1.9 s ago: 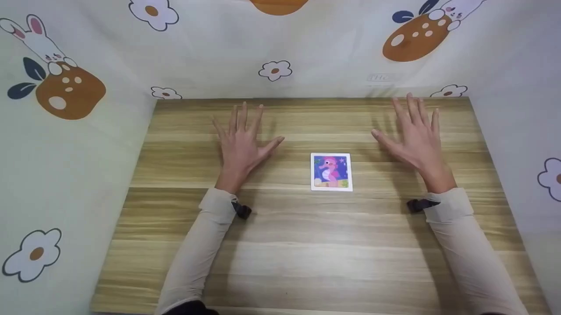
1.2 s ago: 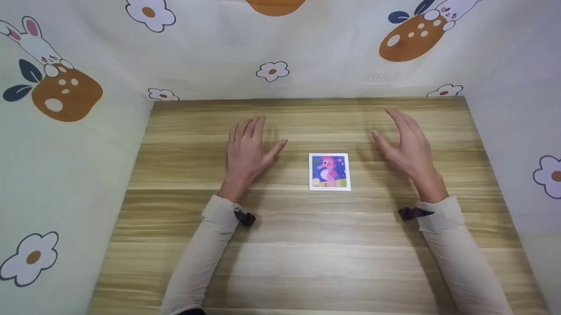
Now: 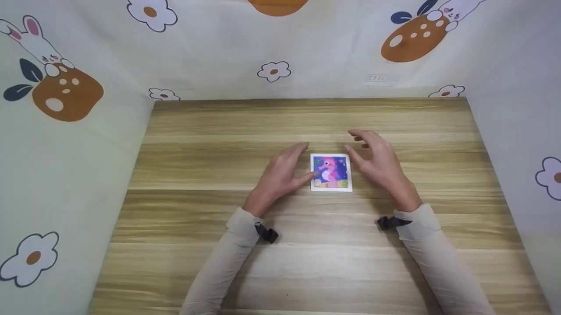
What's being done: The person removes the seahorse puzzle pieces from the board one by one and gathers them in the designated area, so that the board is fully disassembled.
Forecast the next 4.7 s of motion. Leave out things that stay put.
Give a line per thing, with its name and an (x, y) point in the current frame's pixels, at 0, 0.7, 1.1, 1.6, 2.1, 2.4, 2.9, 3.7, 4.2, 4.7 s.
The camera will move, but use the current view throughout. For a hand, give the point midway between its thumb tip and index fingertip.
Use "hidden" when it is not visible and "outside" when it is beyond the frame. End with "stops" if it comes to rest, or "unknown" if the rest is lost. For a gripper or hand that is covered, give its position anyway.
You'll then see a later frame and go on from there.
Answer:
white square seahorse puzzle board: (331, 172) (331, 172) (327, 171) (316, 168) stops
left hand: (309, 161) (314, 170) (311, 169) (301, 166) stops
right hand: (344, 143) (328, 157) (317, 161) (305, 159) (302, 159) (301, 159) (299, 159) (300, 157) stops

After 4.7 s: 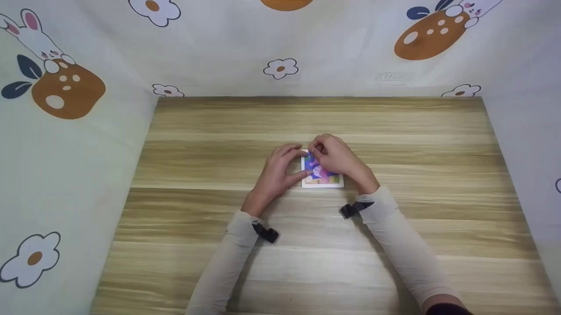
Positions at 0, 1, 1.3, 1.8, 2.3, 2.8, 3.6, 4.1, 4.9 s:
blue puzzle piece with green seaweed: (310, 157) (310, 157) (310, 157) (309, 158) (309, 157) (309, 156) (309, 155) (309, 152) (334, 149)
right hand: (307, 154) (307, 156) (308, 159) (307, 162) (305, 161) (304, 162) (304, 160) (303, 159) (327, 154)

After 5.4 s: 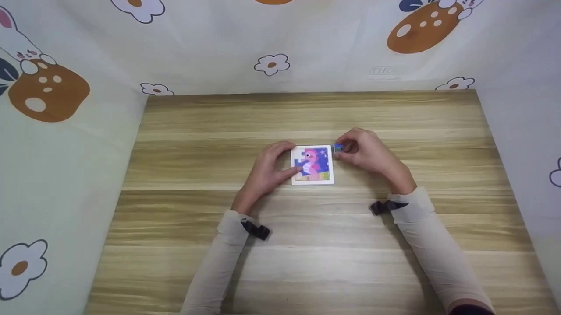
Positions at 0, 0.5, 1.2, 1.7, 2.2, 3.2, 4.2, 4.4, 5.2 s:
right hand: (333, 153) (333, 154) (334, 155) (329, 153) (320, 159) (304, 157) stops

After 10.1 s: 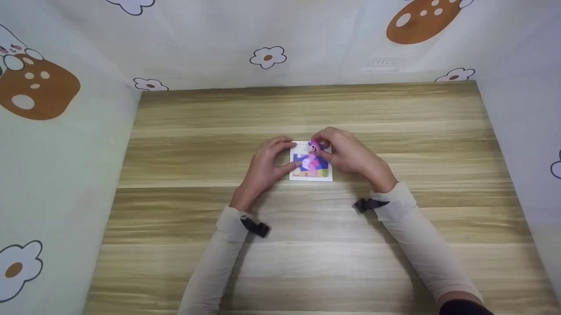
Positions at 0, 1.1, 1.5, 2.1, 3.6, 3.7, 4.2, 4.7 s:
pink seahorse head puzzle piece: (316, 146) (351, 140) (355, 142) (355, 144) hidden hidden hidden hidden
right hand: (310, 150) (347, 145) (352, 147) (352, 149) (325, 151) (322, 151) (317, 152) (316, 153)

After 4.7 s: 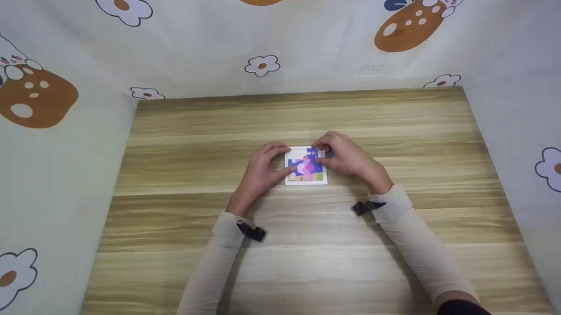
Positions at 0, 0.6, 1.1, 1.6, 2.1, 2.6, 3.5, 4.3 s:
dark blue puzzle piece with bubbles: (313, 154) (313, 155) (313, 154) (312, 152) (316, 151) (327, 147) (354, 144) (363, 148)
right hand: (311, 157) (311, 158) (311, 158) (311, 156) (313, 154) (324, 150) (352, 148) (362, 151)

